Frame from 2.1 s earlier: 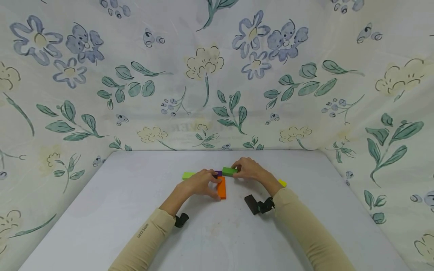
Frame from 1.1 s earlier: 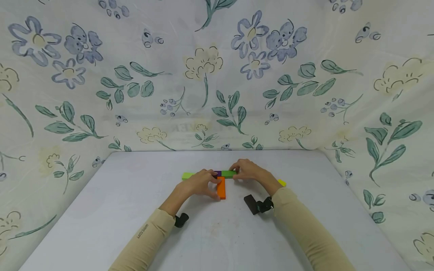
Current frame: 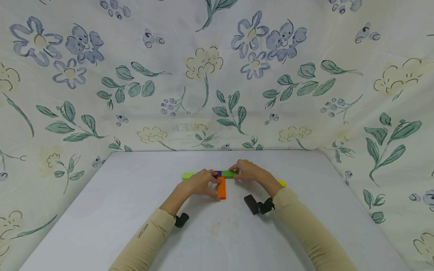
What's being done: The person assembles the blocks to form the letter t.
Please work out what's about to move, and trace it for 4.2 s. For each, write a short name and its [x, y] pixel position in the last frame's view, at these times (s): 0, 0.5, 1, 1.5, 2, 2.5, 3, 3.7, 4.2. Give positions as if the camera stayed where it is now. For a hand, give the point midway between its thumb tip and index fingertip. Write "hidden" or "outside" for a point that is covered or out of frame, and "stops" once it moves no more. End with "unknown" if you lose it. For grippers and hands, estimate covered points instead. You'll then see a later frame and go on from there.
right hand: [225, 175] [225, 176] [223, 175] [220, 177] [214, 182] [214, 185] stops

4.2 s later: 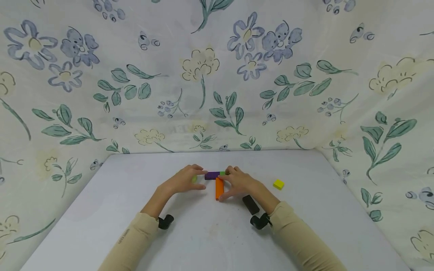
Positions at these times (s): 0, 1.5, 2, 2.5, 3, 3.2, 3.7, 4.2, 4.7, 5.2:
light lime-green block: [194, 179] [191, 177] [191, 177] [190, 177] [189, 177] [190, 177] [190, 173] [193, 170] [196, 169] [200, 167]
left hand: [200, 181] [181, 180] [180, 180] [180, 181] [180, 180] [180, 179] [182, 176] [184, 171] [187, 169] [191, 168]

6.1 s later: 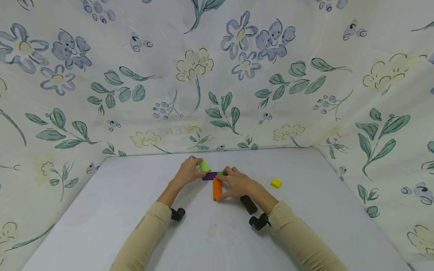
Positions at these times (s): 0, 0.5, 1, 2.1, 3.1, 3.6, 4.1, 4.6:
light lime-green block: [205, 166] [209, 164] [212, 163] [216, 164] stops
left hand: [198, 167] [202, 165] [205, 164] [209, 165] [209, 166] [209, 166] [209, 163] [209, 174]

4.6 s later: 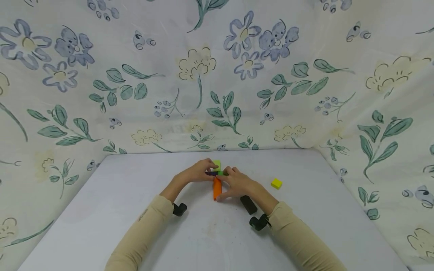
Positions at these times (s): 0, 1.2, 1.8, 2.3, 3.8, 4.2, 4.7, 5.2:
right hand: [210, 189] [210, 189] [215, 187] [223, 184] [261, 178] [268, 182] [270, 184] [271, 185]

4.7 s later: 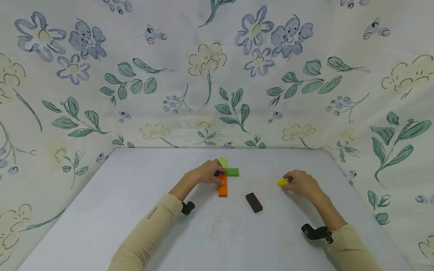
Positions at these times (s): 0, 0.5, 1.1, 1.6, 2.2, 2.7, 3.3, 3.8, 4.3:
small yellow block: [283, 182] [283, 182] [283, 182] [280, 182] [273, 182] [266, 183] [257, 185] [248, 189] [240, 194]
right hand: [277, 184] [278, 184] [278, 185] [274, 183] [267, 184] [260, 185] [250, 187] [241, 193] [234, 196]

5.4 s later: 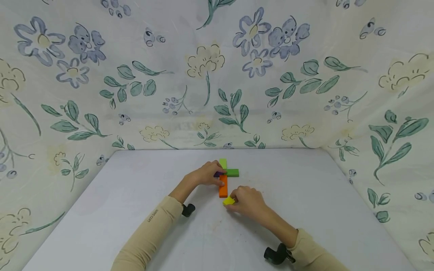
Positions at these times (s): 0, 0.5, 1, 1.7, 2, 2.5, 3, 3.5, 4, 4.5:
right hand: [222, 204] [221, 205] [221, 203] [221, 204] [223, 200] [234, 197] [242, 197] [244, 199] stops

